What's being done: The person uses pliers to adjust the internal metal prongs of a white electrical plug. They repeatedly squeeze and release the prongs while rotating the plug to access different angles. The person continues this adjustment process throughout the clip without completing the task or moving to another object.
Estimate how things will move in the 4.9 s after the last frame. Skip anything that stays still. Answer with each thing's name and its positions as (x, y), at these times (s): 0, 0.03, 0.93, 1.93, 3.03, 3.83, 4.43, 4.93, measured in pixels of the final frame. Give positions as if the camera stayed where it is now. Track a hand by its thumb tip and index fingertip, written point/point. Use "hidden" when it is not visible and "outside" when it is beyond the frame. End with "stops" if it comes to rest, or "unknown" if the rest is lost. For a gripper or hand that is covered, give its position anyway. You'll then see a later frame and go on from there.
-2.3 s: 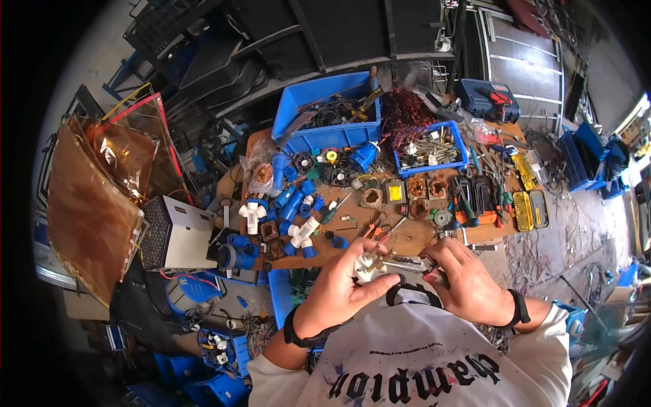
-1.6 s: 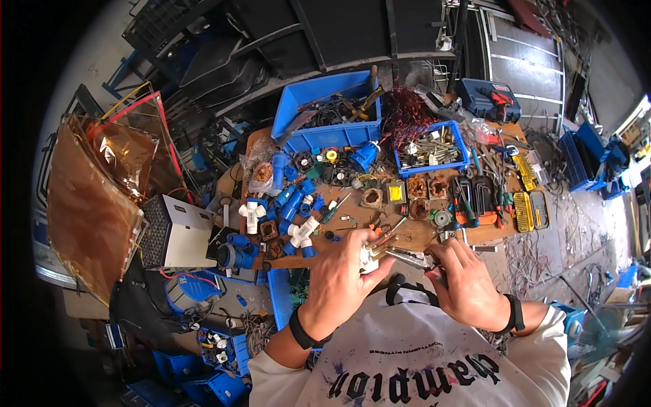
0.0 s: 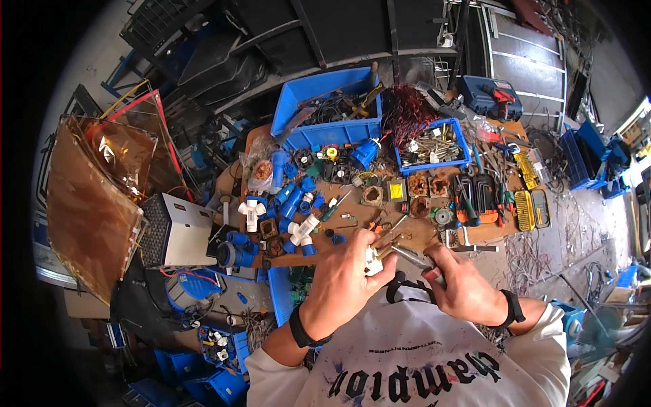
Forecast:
white plug insert with brass prongs: (372, 261) (372, 262) (368, 258) (377, 260) (389, 271) (397, 266) (400, 261) (396, 256)
needle-nose pliers with red-grey handles: (427, 267) (427, 268) (426, 263) (432, 269) (437, 275) (444, 267) stops
left hand: (393, 258)/(374, 239) (394, 258)/(375, 239) (391, 258)/(373, 242) (400, 260)/(378, 243) (407, 271)/(386, 256) (420, 271)/(394, 247) (418, 264)/(396, 246) (406, 257)/(385, 244)
right hand: (433, 280)/(428, 257) (433, 281)/(428, 258) (433, 278)/(427, 255) (425, 286)/(424, 265) (425, 296)/(426, 286) (428, 281)/(430, 267) (431, 281)/(432, 267) (432, 293)/(433, 288)

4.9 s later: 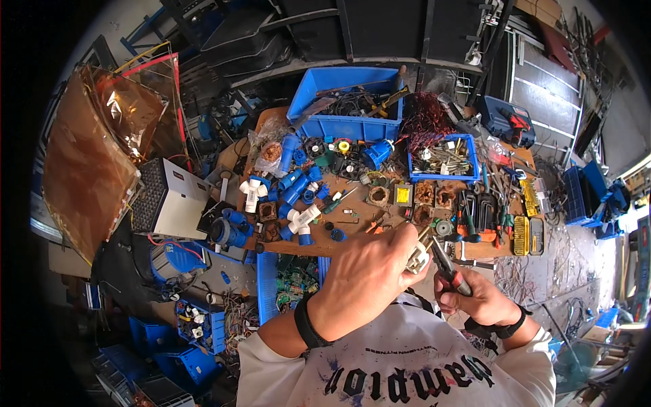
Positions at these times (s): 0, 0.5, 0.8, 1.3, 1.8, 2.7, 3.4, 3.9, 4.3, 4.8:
white plug insert with brass prongs: (417, 258) (416, 258) (412, 259) (406, 262) (401, 260) (391, 246) (374, 241) (385, 248) (385, 249) (388, 254)
needle-nose pliers with red-grey handles: (453, 275) (453, 276) (454, 277) (450, 279) (449, 278) (447, 268) (480, 253) (456, 263) (447, 268) (443, 270)
left hand: (426, 261)/(409, 244) (426, 262)/(409, 244) (423, 263)/(406, 246) (417, 264)/(403, 245) (414, 264)/(398, 246) (410, 256)/(395, 226) (394, 245)/(381, 229) (401, 254)/(389, 232) (401, 256)/(394, 235) (406, 262)/(400, 238)
right hand: (440, 299)/(441, 295) (442, 300)/(443, 294) (444, 299)/(445, 290) (443, 298)/(444, 290) (443, 299)/(443, 291) (444, 290)/(444, 268) (475, 273)/(475, 236) (459, 277)/(463, 233) (449, 285)/(452, 250) (449, 284)/(448, 250)

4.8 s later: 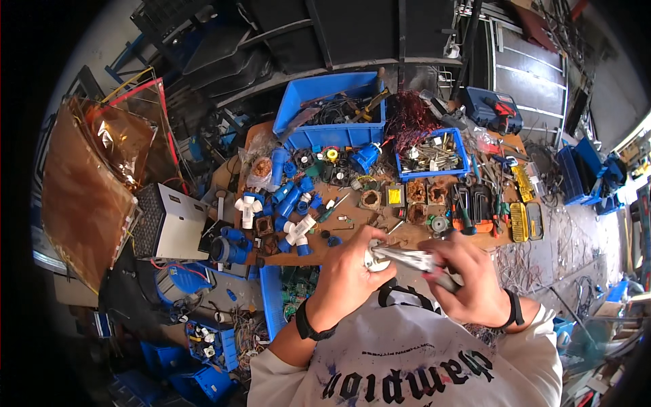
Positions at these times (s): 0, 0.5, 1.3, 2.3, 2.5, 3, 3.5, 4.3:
needle-nose pliers with red-grey handles: (431, 267) (424, 264) (421, 263) (428, 265) (422, 270) (469, 271) (422, 259) (453, 261)
right hand: (440, 280)/(433, 247) (436, 278)/(432, 250) (433, 281)/(432, 252) (438, 282)/(439, 253) (438, 282)/(440, 261) (442, 283)/(452, 250) (430, 297)/(424, 240) (437, 287)/(445, 244)

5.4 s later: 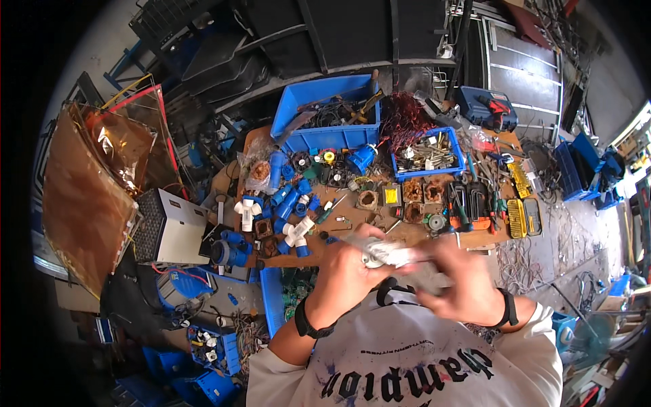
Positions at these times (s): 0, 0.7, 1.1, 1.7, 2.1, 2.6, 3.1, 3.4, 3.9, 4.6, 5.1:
white plug insert with brass prongs: (372, 255) (368, 254) (370, 245) (372, 239) (372, 244) (374, 239) (362, 238) (359, 239) (355, 232) (352, 217) (349, 221)
needle-nose pliers with red-grey handles: (410, 259) (406, 258) (472, 258) (490, 259) (404, 250) (462, 257) (457, 236) (437, 235) (434, 242) (433, 248) (432, 250)
left hand: (387, 254)/(380, 238) (388, 258)/(380, 241) (386, 253)/(377, 235) (389, 246)/(379, 231) (391, 250)/(383, 233) (390, 246)/(380, 230) (379, 246)/(374, 237) (384, 248)/(379, 240) (342, 213)/(377, 224) (312, 199)/(396, 213) (311, 204)/(386, 212)
right hand: (427, 283)/(430, 243) (420, 285)/(420, 248) (432, 281)/(439, 242) (432, 276)/(444, 241) (417, 275)/(422, 242) (424, 274)/(432, 239) (434, 271)/(441, 241) (429, 271)/(430, 242) (427, 278)/(427, 253) (428, 282)/(428, 264) (429, 285)/(427, 268)

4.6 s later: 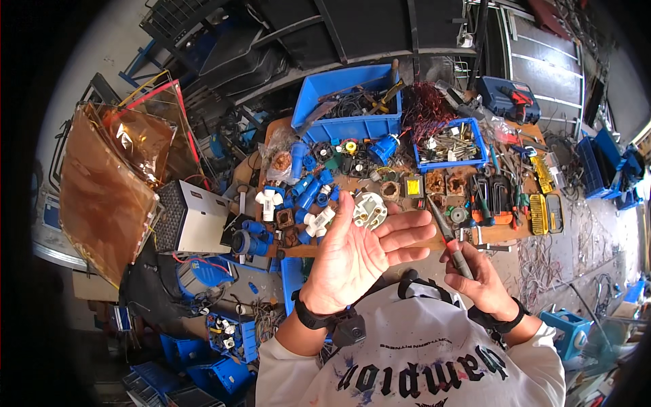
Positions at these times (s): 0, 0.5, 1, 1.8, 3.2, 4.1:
white plug insert with brass prongs: (369, 211) (366, 215) (367, 216) (369, 225) (366, 231) (363, 236)
needle-nose pliers with red-grey handles: (453, 244) (451, 246) (452, 250) (452, 252) (429, 283) (416, 281)
left hand: (329, 192)/(414, 208) (328, 197)/(405, 206) (342, 198)/(400, 212) (347, 211)/(395, 220) (361, 248)/(380, 224) (366, 257)/(375, 226)
right hand: (446, 279)/(446, 261) (446, 282)/(445, 265) (447, 284)/(445, 268) (448, 289)/(444, 274) (449, 314)/(416, 267) (424, 312)/(411, 264)

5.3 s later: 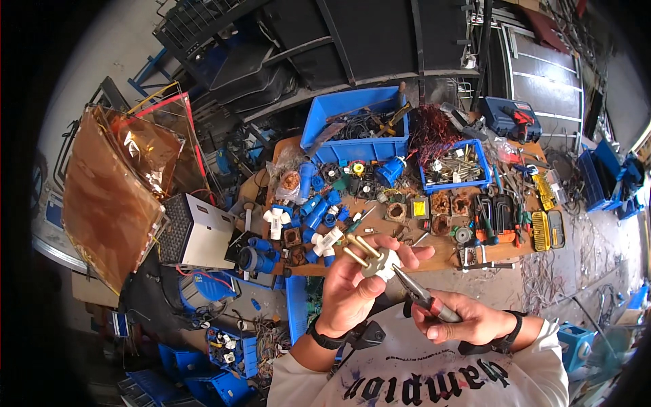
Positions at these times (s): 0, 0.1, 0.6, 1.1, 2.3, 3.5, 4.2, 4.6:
white plug insert with brass prongs: (379, 265) (379, 263) (377, 262) (379, 262) (381, 270) (380, 270) (384, 278) (386, 282)
left hand: (380, 286)/(395, 241) (381, 284)/(395, 239) (380, 286)/(393, 237) (384, 292)/(393, 238) (395, 305)/(394, 251) (384, 287)/(408, 257) (395, 300)/(412, 268) (402, 301)/(416, 271)
right hand: (424, 337)/(420, 321) (425, 336)/(420, 322) (425, 335)/(418, 316) (421, 329)/(418, 306) (423, 328)/(421, 308) (421, 319)/(418, 292) (424, 320)/(423, 297) (424, 328)/(419, 302)

